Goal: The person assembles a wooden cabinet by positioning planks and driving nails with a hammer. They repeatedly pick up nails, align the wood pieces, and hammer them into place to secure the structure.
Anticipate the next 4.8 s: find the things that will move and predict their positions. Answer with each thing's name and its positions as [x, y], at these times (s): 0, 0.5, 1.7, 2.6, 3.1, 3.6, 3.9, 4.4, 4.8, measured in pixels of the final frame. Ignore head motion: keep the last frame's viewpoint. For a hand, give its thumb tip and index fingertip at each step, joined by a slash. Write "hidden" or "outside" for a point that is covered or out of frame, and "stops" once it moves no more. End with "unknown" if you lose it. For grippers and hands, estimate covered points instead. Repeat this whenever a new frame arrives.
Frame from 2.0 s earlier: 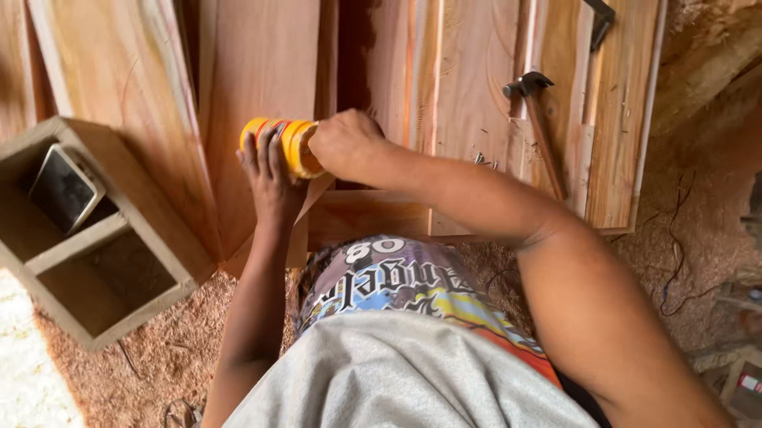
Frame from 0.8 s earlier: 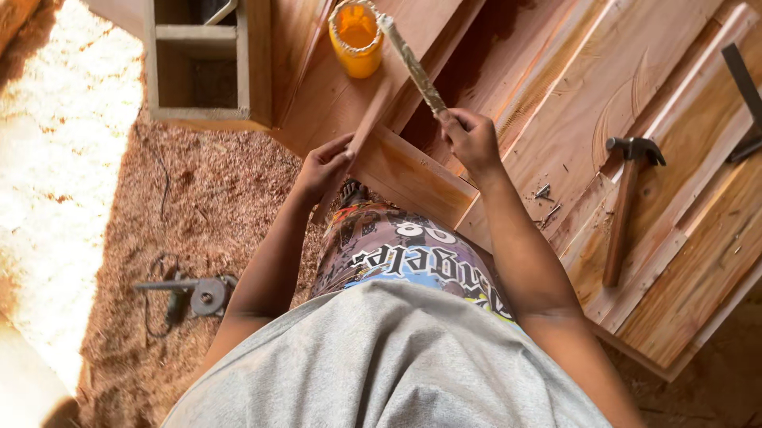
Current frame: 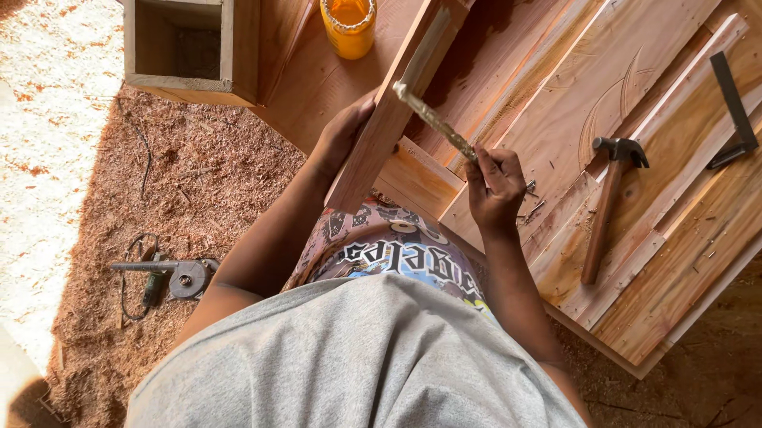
wooden glue stick: [436, 121] [414, 185] hidden [356, 1] [356, 1] hidden hidden hidden hidden
narrow wooden strip: [396, 101] [401, 88] [417, 149] [469, 170] [468, 182] [500, 179] stops
left hand: [368, 102]/[396, 86] [375, 59]/[403, 61] [423, 170]/[419, 132] [459, 182]/[460, 147] [445, 198]/[462, 161] [427, 240]/[450, 198] stops
right hand: [466, 161]/[475, 143] [457, 197]/[464, 185] [553, 165]/[555, 157] [475, 342]/[476, 339] [504, 261]/[508, 258] [547, 222]/[549, 223] [542, 223]/[543, 224] [543, 222]/[544, 224] [548, 214]/[556, 215]

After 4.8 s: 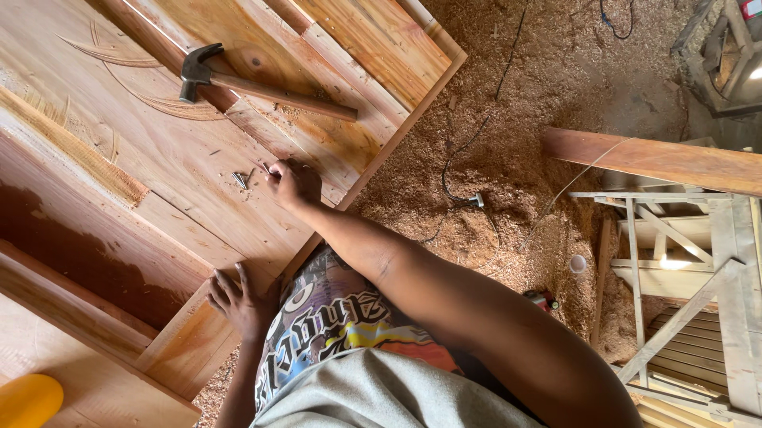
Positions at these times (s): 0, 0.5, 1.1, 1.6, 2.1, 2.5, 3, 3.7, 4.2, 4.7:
narrow wooden strip: [193, 238] [194, 236] [194, 236] [193, 235] [193, 238] [194, 237] [187, 241] [181, 235] [165, 230] [149, 226]
left hand: [283, 276]/[237, 255] [282, 275]/[237, 253] [282, 273]/[236, 253] [283, 273]/[236, 252] [282, 274]/[236, 253] [279, 274]/[231, 250] [274, 279]/[224, 256] [273, 272]/[221, 247] [260, 268]/[207, 243] [249, 269]/[193, 243]
right hand: [253, 162]/[256, 151] [263, 171]/[266, 170] [256, 167]/[266, 166] [276, 169]/[276, 160] [339, 177]/[347, 193] [332, 180]/[342, 195] [325, 192]/[332, 200] [303, 181]/[317, 196] [255, 173]/[269, 184] [294, 171]/[301, 194]

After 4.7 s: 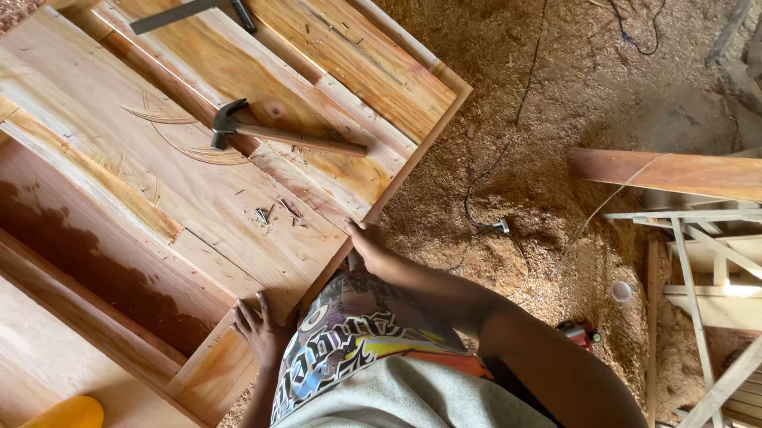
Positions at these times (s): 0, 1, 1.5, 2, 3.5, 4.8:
narrow wooden strip: [224, 269] [226, 273] [228, 278] [251, 300] stops
claw hammer: [283, 137] [283, 137] [283, 137] [283, 137] [270, 131] [265, 306]
few nails: [289, 210] [288, 211] [299, 229] [310, 293] [271, 319] hidden
left hand: [304, 304]/[258, 282] [307, 314]/[266, 294] [295, 315]/[264, 295] [302, 302]/[307, 294] [272, 320]/[267, 321] [280, 305]/[273, 306]
right hand: [341, 216]/[348, 236] [282, 203]/[289, 215] [293, 226]/[297, 236] [312, 302]/[314, 289] [307, 133]/[300, 115] [326, 249]/[284, 264]

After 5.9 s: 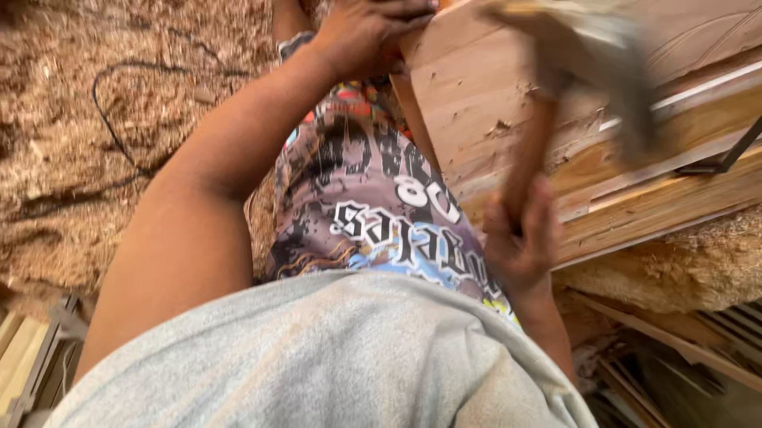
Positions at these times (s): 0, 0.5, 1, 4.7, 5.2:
claw hammer: [542, 125] [649, 230] [491, 119] [538, 82] [478, 203]
right hand: [500, 216]/[555, 198] [508, 210]/[516, 199] [470, 181]/[493, 155] [505, 150]/[535, 108] [445, 236]/[466, 213]

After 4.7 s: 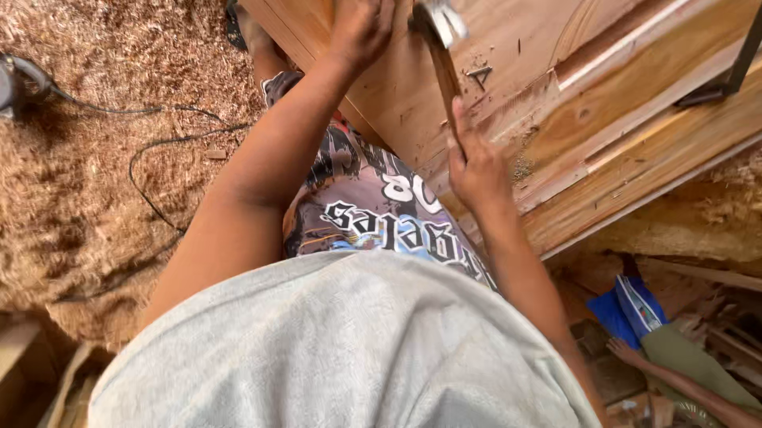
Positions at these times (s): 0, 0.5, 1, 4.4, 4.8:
claw hammer: [446, 71] [441, 193] [446, 187] [533, 135] [527, 134]
small bunch of nails: [479, 76] [477, 71] hidden outside hidden
right hand: [451, 139]/[459, 94] [433, 231]/[445, 205] [440, 228]/[452, 201] [506, 164]/[531, 142] [508, 161]/[521, 155]

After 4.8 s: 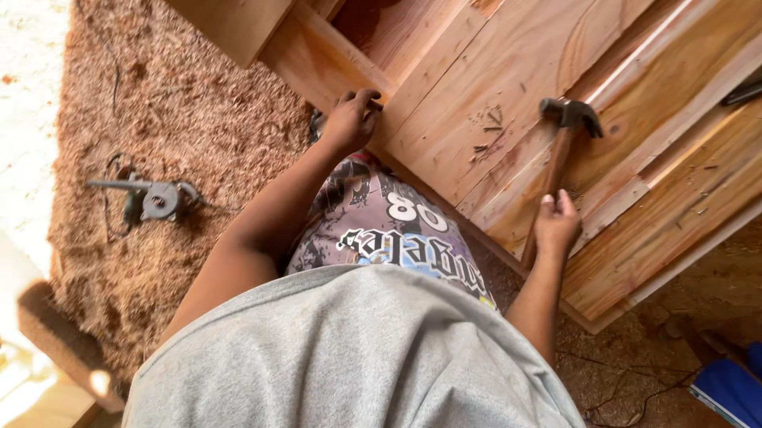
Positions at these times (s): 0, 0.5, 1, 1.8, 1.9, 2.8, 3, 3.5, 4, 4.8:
yellow glue jar: hidden hidden outside outside outside [561, 95] [555, 69] stops
claw hammer: [558, 160] [527, 166] stops
left hand: [377, 111]/[378, 96] [334, 96]/[342, 64] [362, 164]/[394, 137] [308, 56]/[300, 6] [305, 55]/[301, 7] outside outside outside outside [304, 90]/[308, 85]
right hand: [550, 190]/[563, 183] outside/[436, 403] [193, 411]/[212, 356] outside outside [533, 124]/[574, 160] [469, 105]/[499, 111] [398, 32]/[417, 23] [275, 6]/outside [398, 82]/[390, 89]

